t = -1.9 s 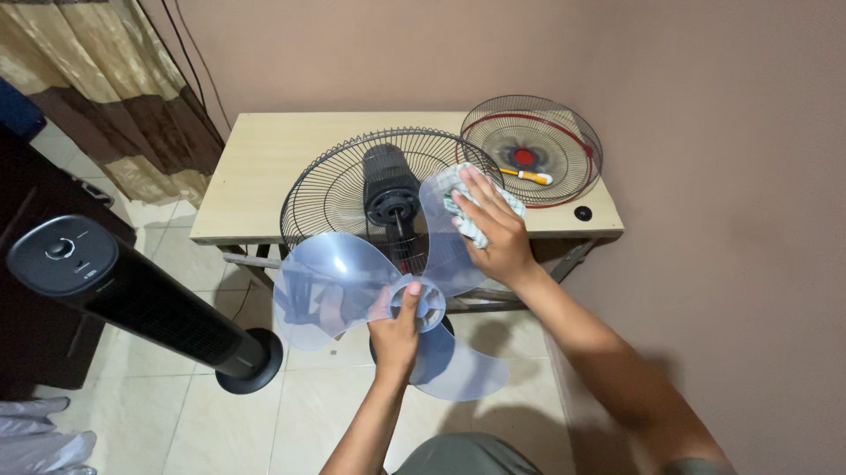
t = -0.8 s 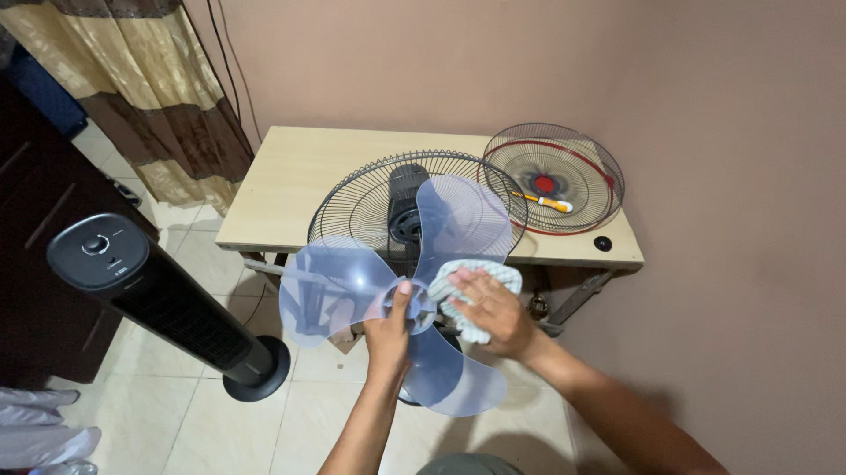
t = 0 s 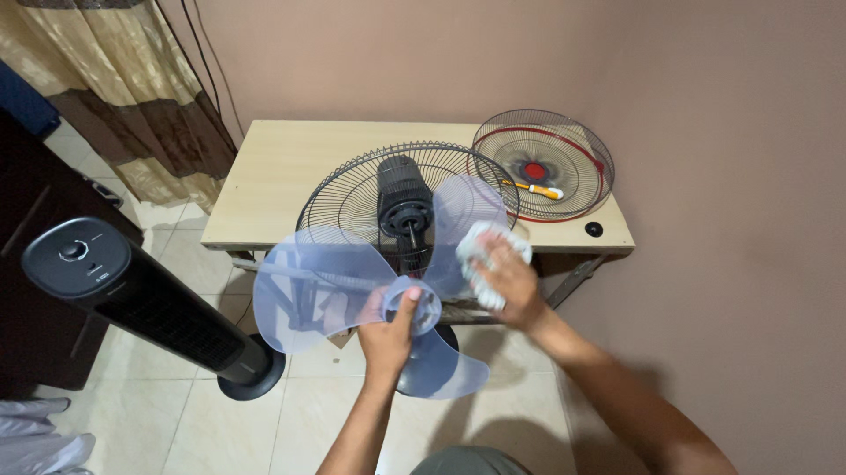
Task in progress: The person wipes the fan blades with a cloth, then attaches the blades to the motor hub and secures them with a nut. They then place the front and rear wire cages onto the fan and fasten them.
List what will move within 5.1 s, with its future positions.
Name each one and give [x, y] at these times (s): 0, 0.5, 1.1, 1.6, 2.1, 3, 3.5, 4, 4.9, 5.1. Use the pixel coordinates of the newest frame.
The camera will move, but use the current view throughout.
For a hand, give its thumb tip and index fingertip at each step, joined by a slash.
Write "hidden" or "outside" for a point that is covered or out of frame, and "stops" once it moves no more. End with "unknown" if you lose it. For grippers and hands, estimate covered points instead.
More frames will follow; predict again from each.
translucent blue fan blades: [411, 305] [428, 309] [439, 315] [448, 334] [436, 333] [417, 320] [428, 338] [420, 330] [448, 330] [457, 332]
white and green checked cloth: [490, 260] [470, 289] [474, 260] [502, 210] [491, 239] [470, 290] [507, 232] [457, 285] [528, 229] [528, 247]
left hand: [416, 290]/[408, 289] [453, 319]/[444, 310] [461, 316]/[445, 298] [467, 340]/[452, 325] [452, 332]/[429, 316] [419, 316]/[408, 312] [429, 328]/[426, 325] [417, 317]/[419, 308] [451, 318]/[450, 311] [462, 321]/[454, 314]
right hand: [475, 285]/[472, 257] [459, 314]/[453, 288] [456, 293]/[455, 261] [501, 223]/[500, 193] [485, 255]/[492, 224] [462, 293]/[472, 267] [496, 242]/[506, 214] [445, 330]/[430, 293] [514, 234]/[508, 198] [495, 281]/[467, 252]

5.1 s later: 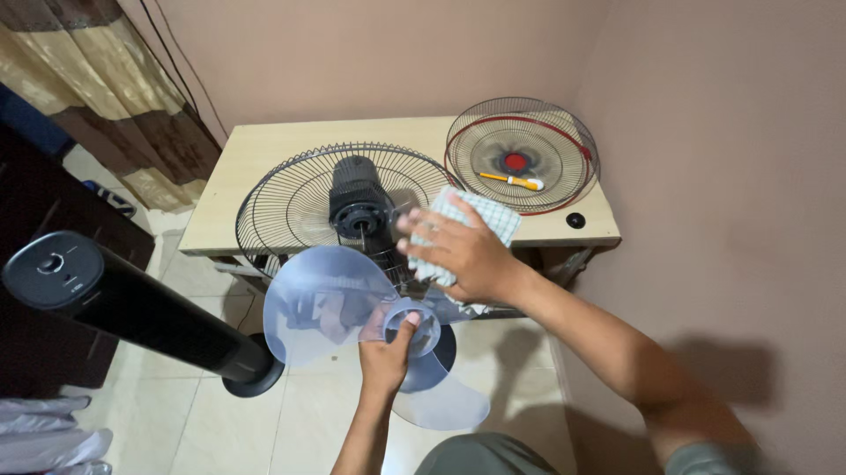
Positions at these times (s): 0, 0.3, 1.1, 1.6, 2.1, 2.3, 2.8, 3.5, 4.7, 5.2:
translucent blue fan blades: [410, 327] [414, 329] [376, 319] [365, 323] [348, 317] [341, 316] [325, 317] [338, 307] [335, 316] [329, 321]
white and green checked cloth: [469, 240] [471, 240] [487, 274] [359, 330] [337, 314] [324, 329] [477, 316] [473, 189] [446, 210] [446, 210]
left hand: [414, 316]/[409, 309] [419, 319]/[408, 314] [363, 314]/[367, 304] [329, 324]/[367, 297] [327, 313]/[351, 292] [318, 311]/[346, 300] [301, 318]/[316, 297] [343, 324]/[320, 291] [364, 317]/[313, 295] [358, 326]/[308, 304]
right hand: [439, 276]/[404, 248] [435, 230]/[429, 207] [493, 259]/[494, 248] [349, 356]/[339, 328] [355, 334]/[336, 296] [323, 364]/[310, 335] [545, 314]/[517, 298] [475, 206]/[476, 188] [390, 253]/[390, 250] [374, 248]/[375, 247]

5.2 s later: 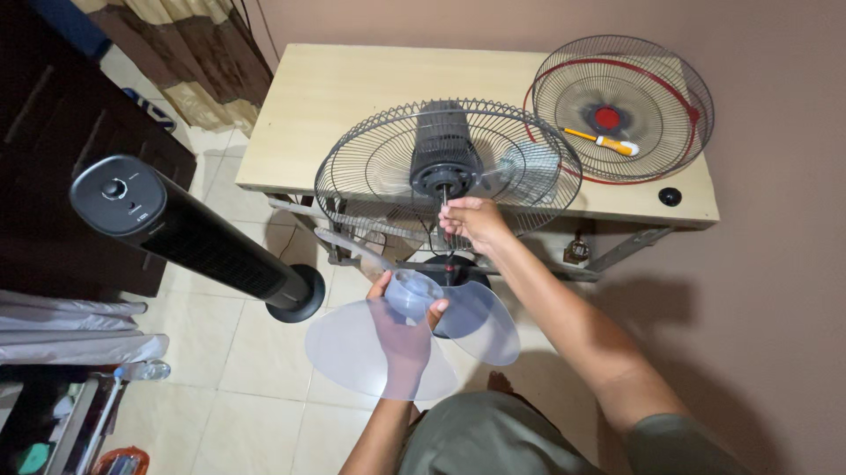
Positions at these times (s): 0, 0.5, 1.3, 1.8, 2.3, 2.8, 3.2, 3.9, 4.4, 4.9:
translucent blue fan blades: [412, 296] [400, 307] [413, 317] [411, 319] [447, 319] [458, 307] [454, 253] [451, 216] [451, 212] [449, 205]
left hand: [444, 304]/[390, 275] [430, 320]/[379, 289] [428, 344]/[391, 295] [437, 344]/[386, 294] [454, 342]/[425, 300] [461, 329]/[451, 300] [445, 274]/[443, 243] [443, 234]/[439, 206] [440, 230]/[437, 201] [441, 221]/[433, 192]
right hand: [446, 209]/[445, 207] [449, 206]/[447, 205] [445, 337]/[426, 310] [451, 384]/[423, 321] [500, 348]/[467, 315] [484, 338]/[469, 303] [466, 272]/[470, 248] [461, 233]/[473, 216] [461, 229]/[466, 211] [459, 220]/[468, 201]

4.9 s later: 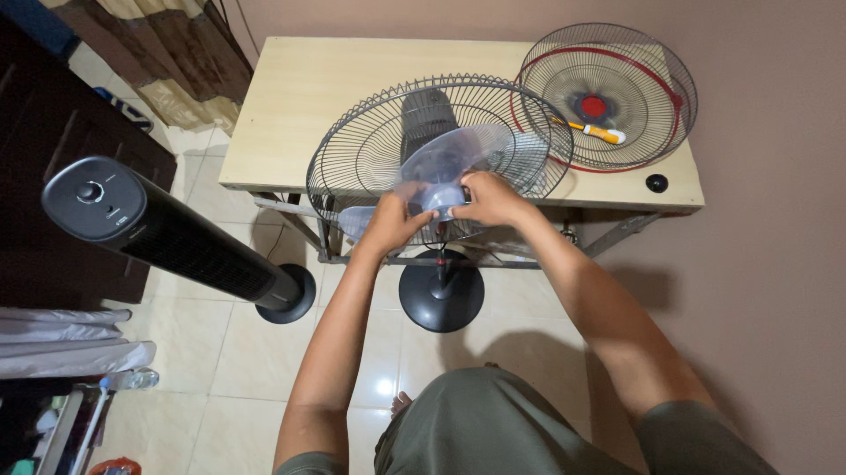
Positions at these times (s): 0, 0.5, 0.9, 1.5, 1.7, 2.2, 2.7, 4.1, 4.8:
translucent blue fan blades: [443, 199] [442, 187] stops
round black nut: [656, 182] [656, 182] [656, 182] [656, 182] [656, 182] [656, 182] [656, 182] [671, 170] [561, 221]
left hand: [436, 216]/[427, 186] [435, 205]/[429, 177] [434, 202]/[430, 170] [433, 201]/[428, 171] [435, 201]/[430, 171] [428, 205]/[392, 171] [446, 251]/[426, 224] [460, 276]/[432, 258] [429, 261]/[398, 239]
right hand: [454, 215]/[462, 195] [453, 205]/[461, 189] [452, 201]/[460, 183] [448, 202]/[454, 185] [451, 203]/[455, 176] [451, 235]/[470, 196] [454, 300]/[456, 277] [650, 172]/[668, 160] [584, 230]/[584, 219]

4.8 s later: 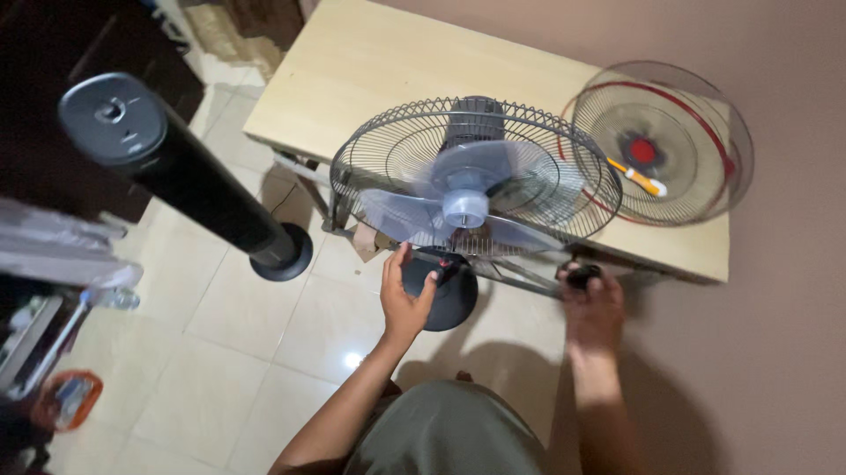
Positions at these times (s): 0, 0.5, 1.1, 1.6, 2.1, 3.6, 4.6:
round black nut: [582, 277] [456, 231] [438, 213] [431, 205] [456, 215] [454, 208] [443, 203]
left hand: [431, 274]/[405, 243] [422, 245]/[411, 221] [447, 218]/[451, 187] [446, 216]/[442, 195] [447, 218]/[447, 191] [446, 211]/[446, 185] [445, 209]/[445, 185]
right hand: [598, 281]/[600, 269] [459, 242]/[491, 233] [449, 227]/[478, 223] [448, 230]/[473, 218] [472, 226]/[481, 231] [473, 224]/[475, 226] [452, 226]/[471, 213]

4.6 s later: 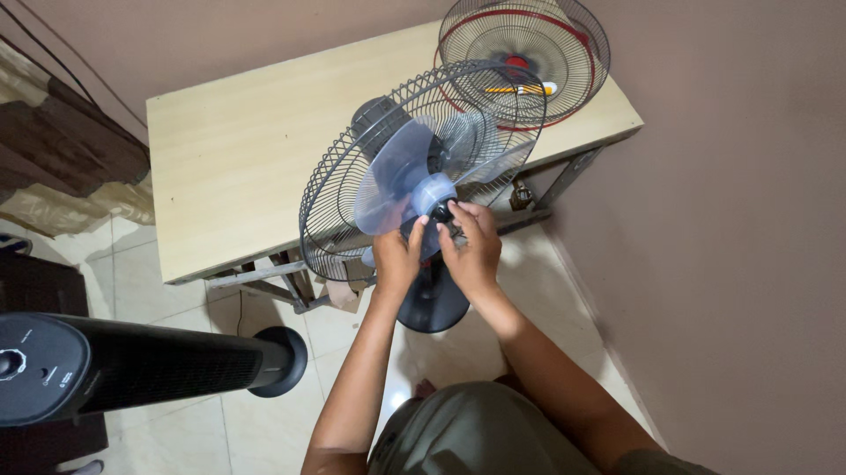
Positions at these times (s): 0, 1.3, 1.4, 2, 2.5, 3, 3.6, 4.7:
right hand: [440, 228]/[450, 205] [445, 216]/[454, 210] [441, 229]/[457, 207] [450, 211]/[458, 204] [448, 217]/[467, 196] [442, 227]/[450, 207] [443, 215]/[455, 205] [445, 216]/[464, 194]

